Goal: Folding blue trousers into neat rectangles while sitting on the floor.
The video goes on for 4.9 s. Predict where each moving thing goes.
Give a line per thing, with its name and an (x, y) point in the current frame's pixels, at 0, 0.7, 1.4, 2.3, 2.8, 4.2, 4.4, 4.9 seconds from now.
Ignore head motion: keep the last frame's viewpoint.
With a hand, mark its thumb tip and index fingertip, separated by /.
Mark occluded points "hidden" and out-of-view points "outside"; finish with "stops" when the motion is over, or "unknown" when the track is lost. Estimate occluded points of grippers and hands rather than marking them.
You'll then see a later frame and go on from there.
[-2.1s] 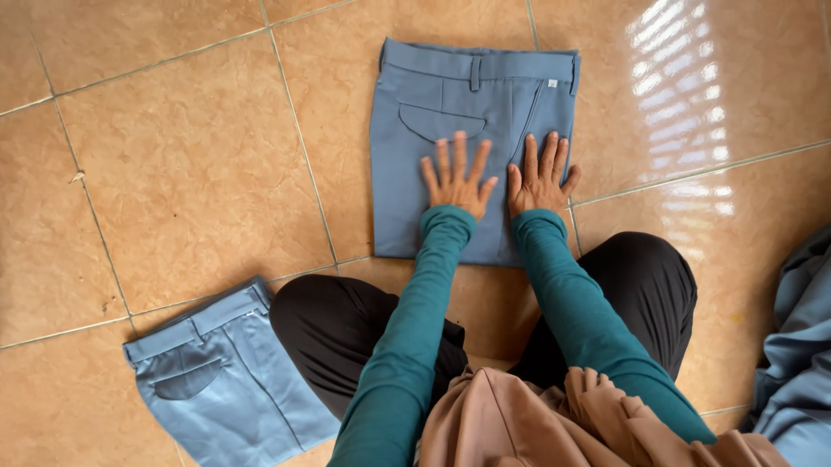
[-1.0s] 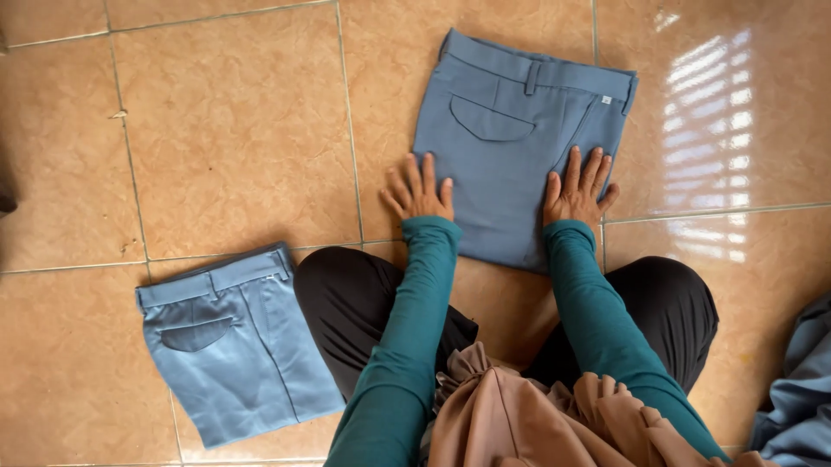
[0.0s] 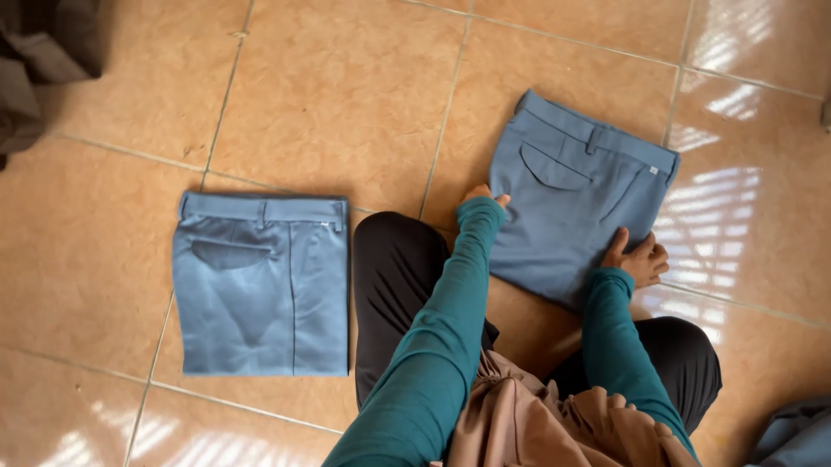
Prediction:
folded blue trousers: (576, 201) (542, 208) (239, 313) (229, 282) (229, 282) hidden hidden hidden
left hand: (508, 197)/(484, 191) (495, 178)/(478, 177) (172, 328)/(148, 323) (276, 280)/(235, 266) (296, 253)/(260, 234) (614, 263)/(625, 231) (697, 294)/(717, 263) outside
right hand: (622, 227)/(649, 233) (594, 215)/(610, 218) (284, 325)/(297, 268) (278, 283)/(271, 249) (306, 257)/(306, 223) (643, 282)/(674, 271) (708, 306)/(740, 301) outside

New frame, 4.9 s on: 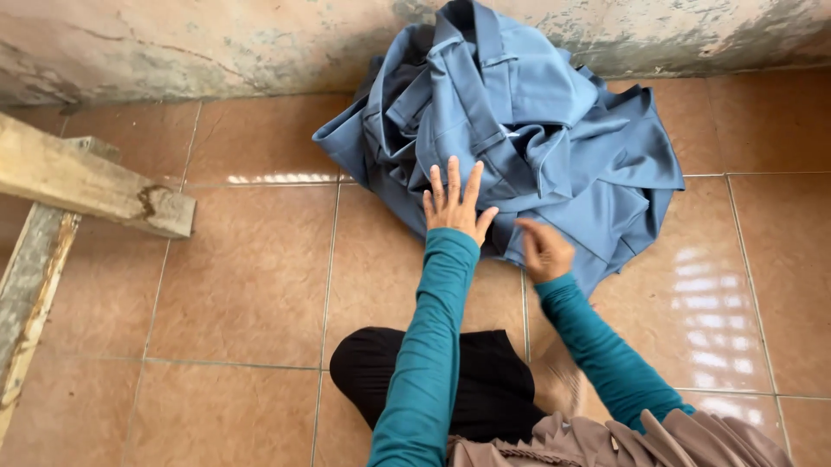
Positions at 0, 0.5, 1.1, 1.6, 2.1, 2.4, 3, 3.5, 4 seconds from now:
blue trousers: (474, 162) (477, 166) (542, 167) (518, 176) (523, 192) (534, 169) (530, 229) (497, 237) (444, 277)
left hand: (495, 211)/(478, 166) (421, 208)/(429, 173) (473, 193)/(432, 169) (392, 195)/(396, 197) (447, 213)/(439, 212) (376, 201)/(375, 193) (392, 236)/(373, 238) (355, 266)/(340, 271) (293, 384)/(300, 402)
right hand: (529, 232)/(517, 222) (516, 120)/(529, 67) (512, 124)/(522, 116) (559, 67)/(574, 66) (498, 61)/(512, 76) (420, 180)/(423, 166) (494, 268)/(460, 243) (458, 258)/(420, 242) (389, 331)/(359, 327)

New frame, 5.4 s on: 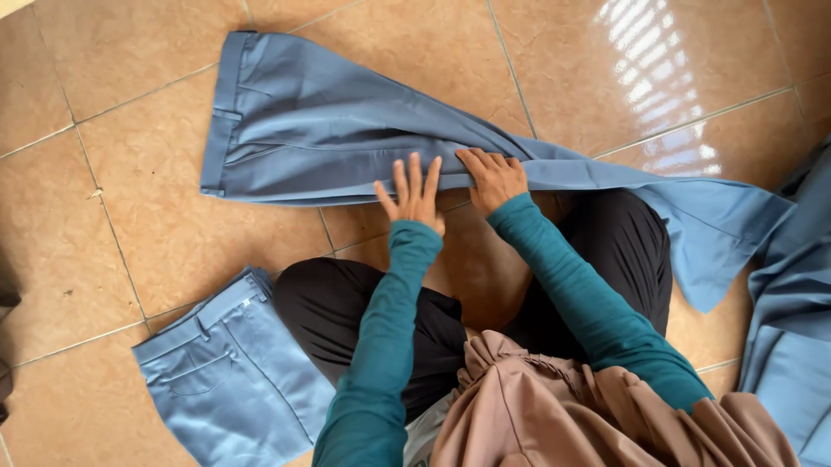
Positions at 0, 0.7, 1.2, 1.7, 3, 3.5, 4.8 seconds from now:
blue trousers: (448, 153) (393, 154) (372, 159) (365, 161) (371, 168) (370, 164) (358, 179)
left hand: (431, 212)/(435, 159) (294, 192)/(287, 169) (275, 203)/(270, 166) (280, 248)/(277, 225) (357, 119)/(349, 122) (352, 111)/(346, 112) (458, 132)/(453, 98)
right hand: (473, 187)/(460, 148) (527, 171)/(522, 156) (562, 124)/(554, 117) (543, 182)/(535, 174) (579, 120)/(592, 109) (571, 123)/(601, 105) (506, 110)/(524, 75)

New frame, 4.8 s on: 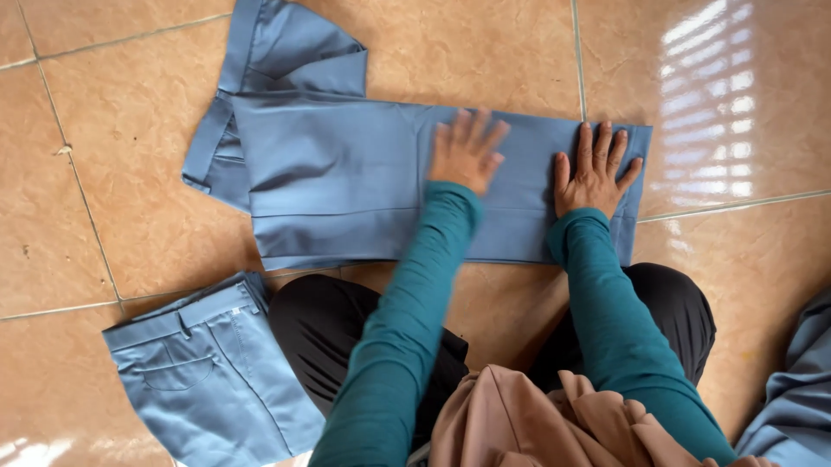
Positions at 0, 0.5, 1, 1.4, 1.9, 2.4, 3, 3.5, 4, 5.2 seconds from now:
left hand: (500, 158)/(505, 125) (508, 159)/(490, 116) (408, 209)/(383, 190) (421, 218)/(398, 198) (421, 222)/(397, 204) (421, 219)/(396, 202) (422, 216)/(400, 199) (422, 217)/(399, 200) (498, 205)/(473, 178) (531, 132)/(521, 98)
right hand: (558, 156)/(586, 124) (561, 156)/(586, 126) (559, 159)/(583, 131) (478, 201)/(489, 173) (594, 208)/(633, 192) (588, 187)/(614, 159) (531, 167)/(544, 137) (591, 200)/(615, 174) stops

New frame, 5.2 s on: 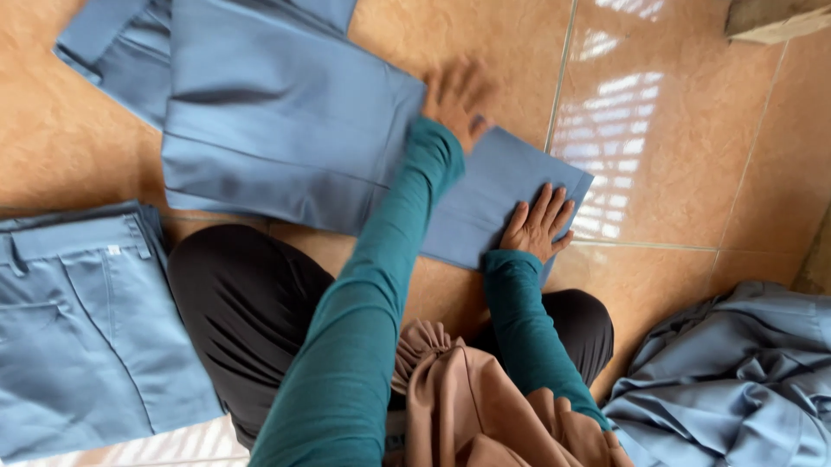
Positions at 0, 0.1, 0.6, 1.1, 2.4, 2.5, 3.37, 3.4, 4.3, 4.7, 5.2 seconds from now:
blue trousers: (325, 130) (325, 130) (325, 130) (325, 130) (359, 164) (359, 185) (385, 345) (388, 345) (438, 215) (436, 218) (341, 126)
left hand: (491, 120)/(495, 79) (458, 81)/(454, 35) (495, 182)/(499, 143) (433, 195)/(412, 163) (431, 228)/(416, 198) (439, 233)/(424, 203) (559, 307)/(561, 276) (559, 306)/(561, 276) (476, 104)/(476, 99) (488, 116)/(491, 93) (352, 137)/(368, 148)
right hand: (521, 205)/(549, 187) (520, 202)/(548, 185) (529, 203)/(557, 184) (533, 208)/(560, 190) (591, 239)/(598, 228) (605, 261)/(606, 245) (711, 405)/(707, 362) (711, 405)/(707, 363) (692, 381)/(686, 340) (648, 344)/(653, 297) (438, 258)/(452, 218)

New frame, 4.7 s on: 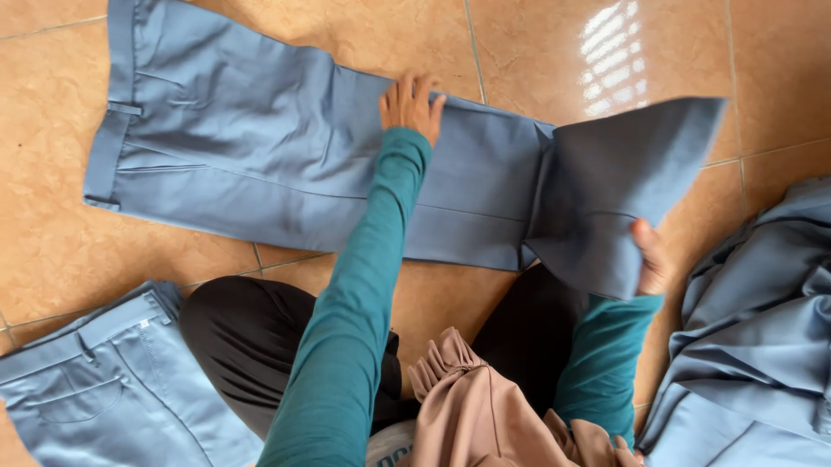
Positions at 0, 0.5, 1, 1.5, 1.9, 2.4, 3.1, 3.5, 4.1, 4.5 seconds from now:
blue trousers: (390, 169) (334, 155) (319, 149) (307, 158) (308, 174) (316, 177) stops
left hand: (441, 100)/(434, 81) (343, 160)/(363, 168) (349, 173)/(344, 145) (330, 175)/(332, 154) (324, 199)/(324, 181) (430, 207)/(432, 180) (388, 148)/(379, 117) (425, 156)/(414, 122) (423, 212)/(404, 183) (413, 215)/(392, 188)
right hand: (638, 231)/(634, 192) (433, 224)/(434, 189) (527, 192)/(550, 177) (507, 198)/(525, 199) (505, 192)/(521, 194) (436, 207)/(436, 178) (479, 148)/(490, 118) (477, 148)/(492, 117) (499, 185)/(525, 163) (490, 195)/(505, 170)

